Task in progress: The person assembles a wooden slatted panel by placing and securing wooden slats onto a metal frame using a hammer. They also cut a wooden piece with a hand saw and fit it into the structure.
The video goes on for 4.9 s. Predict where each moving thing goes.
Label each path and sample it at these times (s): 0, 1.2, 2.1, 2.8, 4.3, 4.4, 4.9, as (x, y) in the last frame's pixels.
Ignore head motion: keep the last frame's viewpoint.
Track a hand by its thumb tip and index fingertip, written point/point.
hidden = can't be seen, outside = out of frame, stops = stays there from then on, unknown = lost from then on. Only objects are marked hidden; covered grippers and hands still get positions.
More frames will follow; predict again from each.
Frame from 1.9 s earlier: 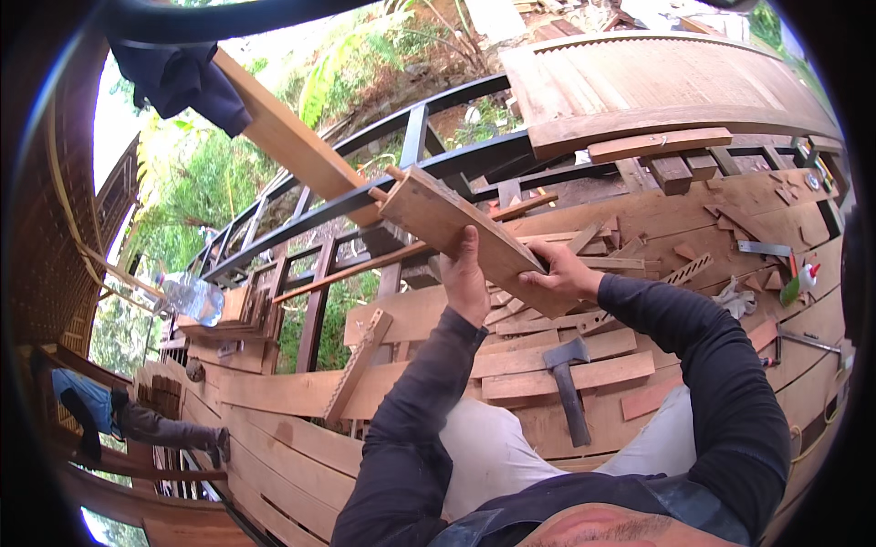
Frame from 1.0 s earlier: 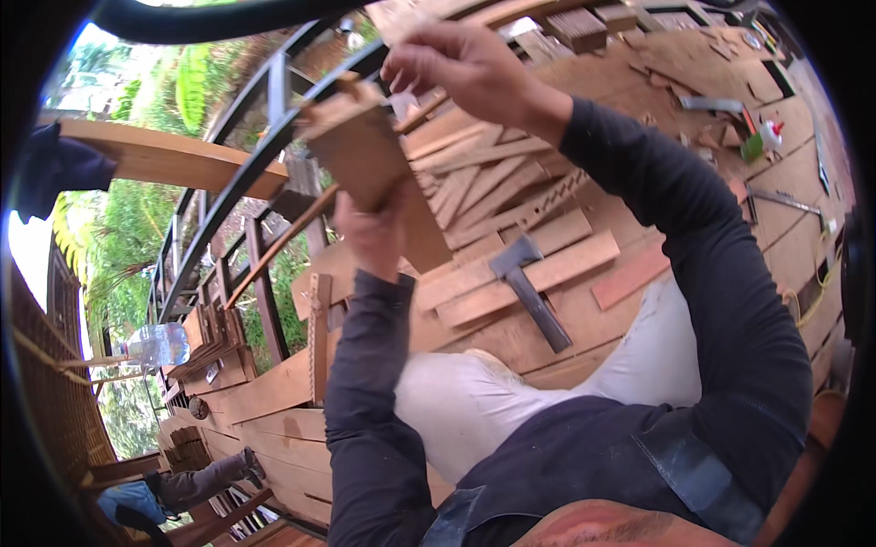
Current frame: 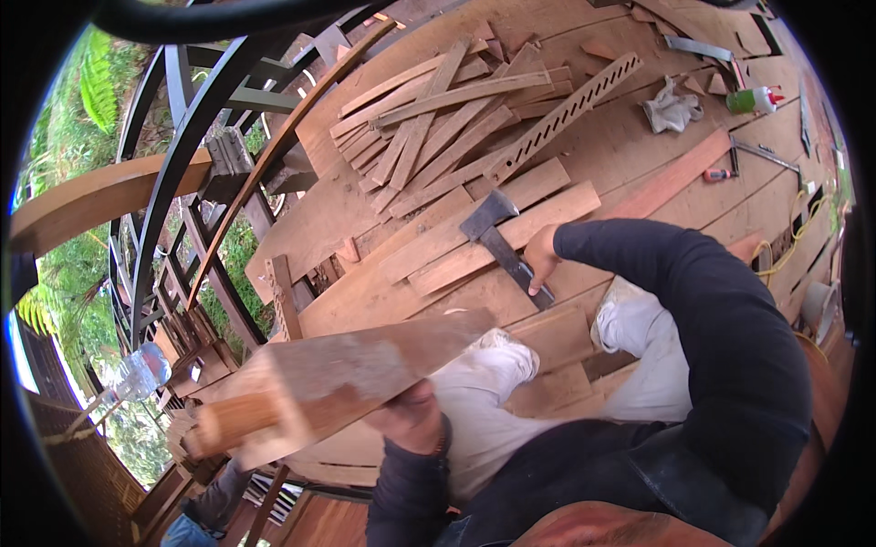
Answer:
wooden rail with dowel pegs: (349, 376) (335, 477) (495, 125) hidden hidden hidden hidden
hatchet with dark handle: (504, 249) (779, 454) hidden (810, 382) hidden hidden hidden
left hand: (398, 379)/(353, 346) (357, 483)/(311, 408) (553, 14)/(404, 93) unknown
right hand: (534, 294)/(546, 266) (740, 480)/(731, 490) (692, 477)/(688, 471) (791, 415)/(780, 405) unknown

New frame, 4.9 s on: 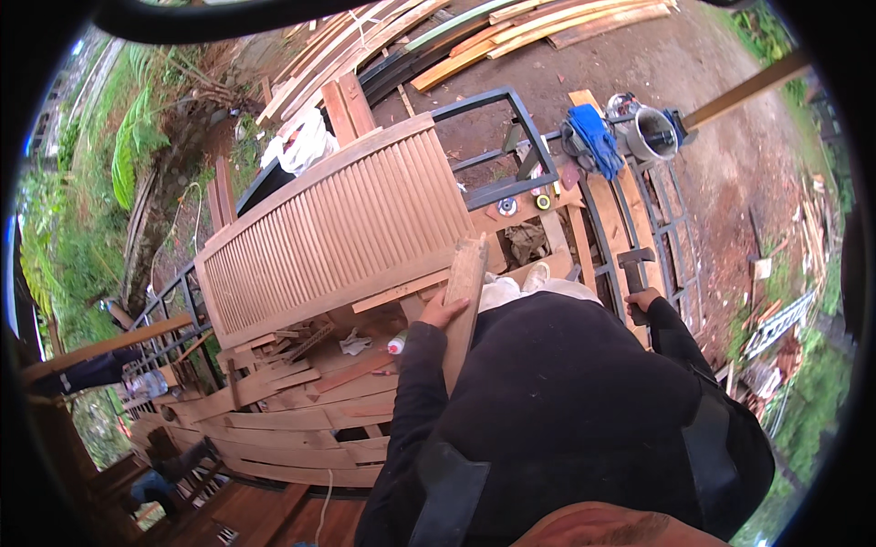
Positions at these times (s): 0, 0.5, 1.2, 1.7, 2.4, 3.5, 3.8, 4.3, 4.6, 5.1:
wooden rail with dowel pegs: (463, 304) (471, 288) (449, 211) (435, 177) (432, 164) (447, 189) (449, 189) (449, 186) (443, 179) (432, 189)
hatchet with dark handle: (635, 278) (616, 132) (495, 39) (461, 80) (454, 89) hidden hidden hidden (453, 86) (448, 91)
left hand: (465, 296)/(460, 284) (477, 288)/(460, 277) (473, 233)/(433, 223) (454, 193)/(422, 188) (453, 178)/(422, 173) (443, 179)/(431, 186) (445, 180)/(433, 187) (457, 178)/(435, 186) (460, 190)/(430, 195) (458, 203)/(430, 209)
right hand: (625, 296)/(628, 301) (613, 178)/(618, 170) (509, 77)/(507, 65) (474, 100)/(475, 94) (471, 109)/(474, 101) (466, 78)/(470, 75) (465, 76)/(470, 74) (469, 87)/(473, 86) (465, 104)/(469, 100) (463, 111)/(468, 106)

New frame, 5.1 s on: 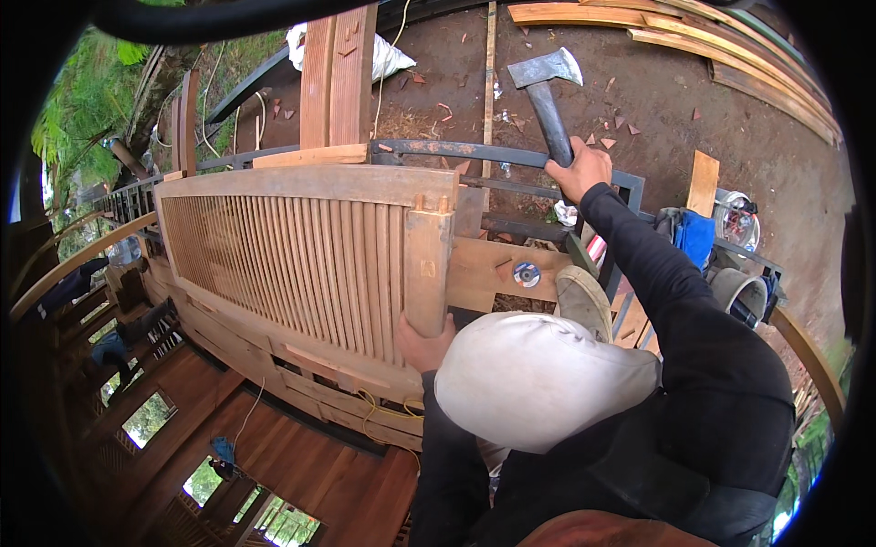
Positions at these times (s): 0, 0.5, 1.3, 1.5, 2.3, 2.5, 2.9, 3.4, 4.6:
hatchet with dark handle: (547, 107) (547, 104) (550, 103) (549, 103) (548, 105) (548, 104) (550, 178) (509, 243) (505, 253)
right hand: (551, 163)/(566, 152) (549, 162)/(567, 151) (551, 160)/(572, 152) (551, 161)/(570, 153) (551, 161)/(568, 152) (553, 163)/(568, 150) (551, 234)/(554, 206) (531, 284)/(529, 271) (532, 285)/(526, 271)

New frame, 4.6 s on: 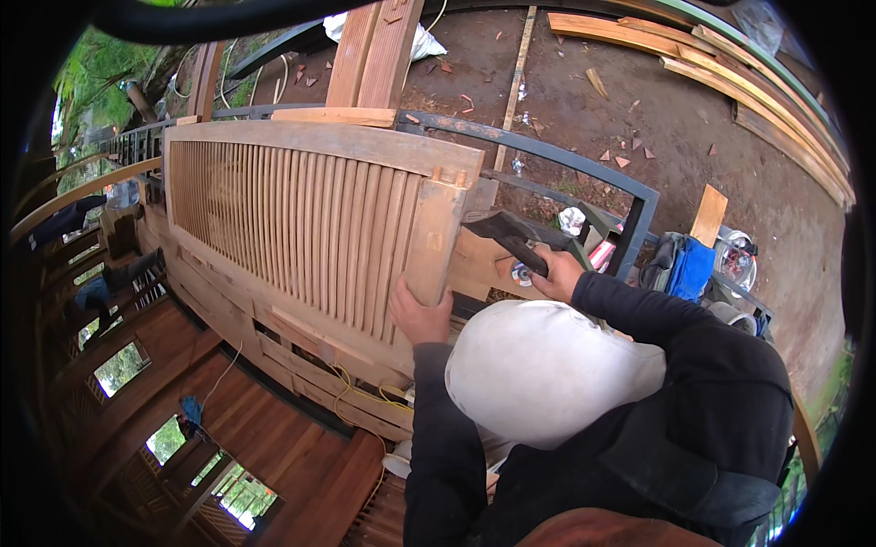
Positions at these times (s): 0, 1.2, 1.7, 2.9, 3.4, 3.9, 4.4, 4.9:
hatchet with dark handle: (512, 239) (512, 246) (474, 254) (473, 273) (468, 244) (460, 209) (467, 252) (452, 271)
left hand: (445, 291)/(402, 275) (457, 294)/(430, 272) (453, 294)/(426, 270) (449, 280)/(401, 262) stops
right hand: (534, 276)/(529, 261) (536, 272)/(523, 241) (509, 269)/(495, 252) (499, 295)/(497, 263) (491, 277)/(484, 247) (476, 242)/(476, 216) (488, 274)/(488, 247) (481, 283)/(477, 253)

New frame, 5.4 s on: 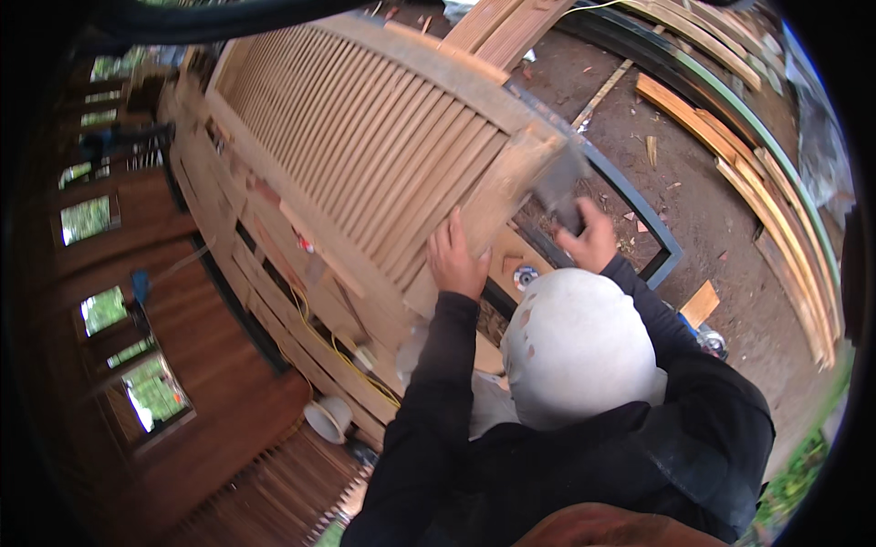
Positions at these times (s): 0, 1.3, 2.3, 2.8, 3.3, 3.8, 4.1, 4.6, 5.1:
wooden rail with dowel pegs: (486, 212) (475, 230) (396, 188) stops
hatchet with dark handle: (564, 198) (644, 174) (630, 176) (618, 195) (573, 217) (565, 218) (557, 208) (557, 231) (573, 220)
left hand: (486, 253)/(458, 211) (484, 254)/(458, 210) (405, 218)/(372, 188) (443, 292)/(405, 261) (423, 303)/(385, 274) (417, 308)/(383, 277) (416, 308)/(384, 277) (416, 307)/(386, 277) (423, 304)/(391, 274)
right hand: (556, 227)/(565, 207) (634, 195)/(641, 186) (623, 200)/(635, 186) (605, 211)/(612, 200) (579, 227)/(582, 204) (567, 226)/(564, 204) (564, 222)/(566, 200) (563, 231)/(560, 209) (577, 229)/(574, 206)

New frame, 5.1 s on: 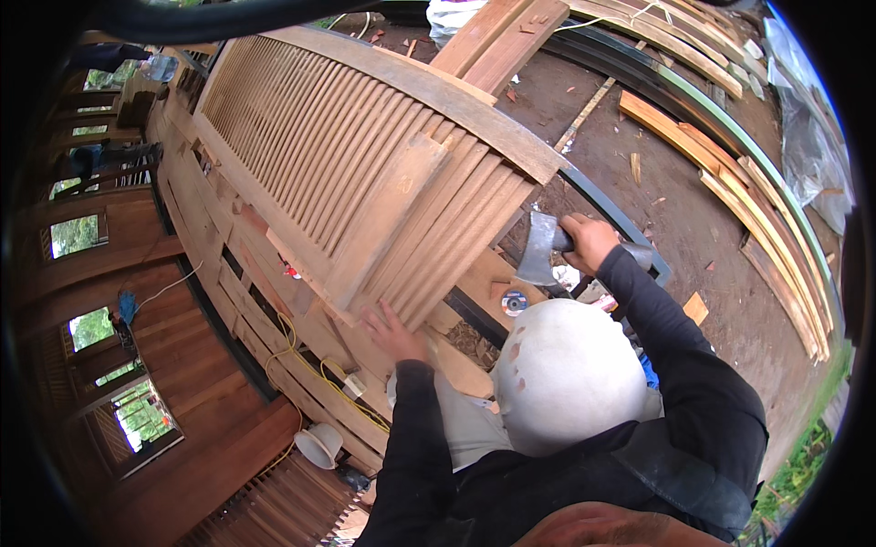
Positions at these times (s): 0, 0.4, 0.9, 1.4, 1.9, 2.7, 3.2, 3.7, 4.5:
hatchet with dark handle: (564, 243) (519, 125) (432, 78) (454, 91) stops
bundle of thin wooden slats: (465, 246) (465, 246) (465, 246) (465, 246) (471, 238) (478, 272) (467, 278) (479, 311) (532, 253)
left hand: (413, 330)/(381, 300) (416, 330)/(381, 299) (421, 327)/(384, 297) (466, 293)/(428, 258) (471, 272)/(451, 233) (487, 285)/(473, 261) (481, 284)/(468, 259) (505, 313)/(501, 295) (514, 325)/(496, 303)
right hand: (568, 252)/(565, 229) (531, 148)/(535, 118) (438, 86)/(443, 71) (522, 235)/(523, 229) (495, 203)/(487, 196) (527, 243)/(528, 233) (525, 234)/(518, 227) (563, 294)/(552, 285) (547, 191)/(541, 190)

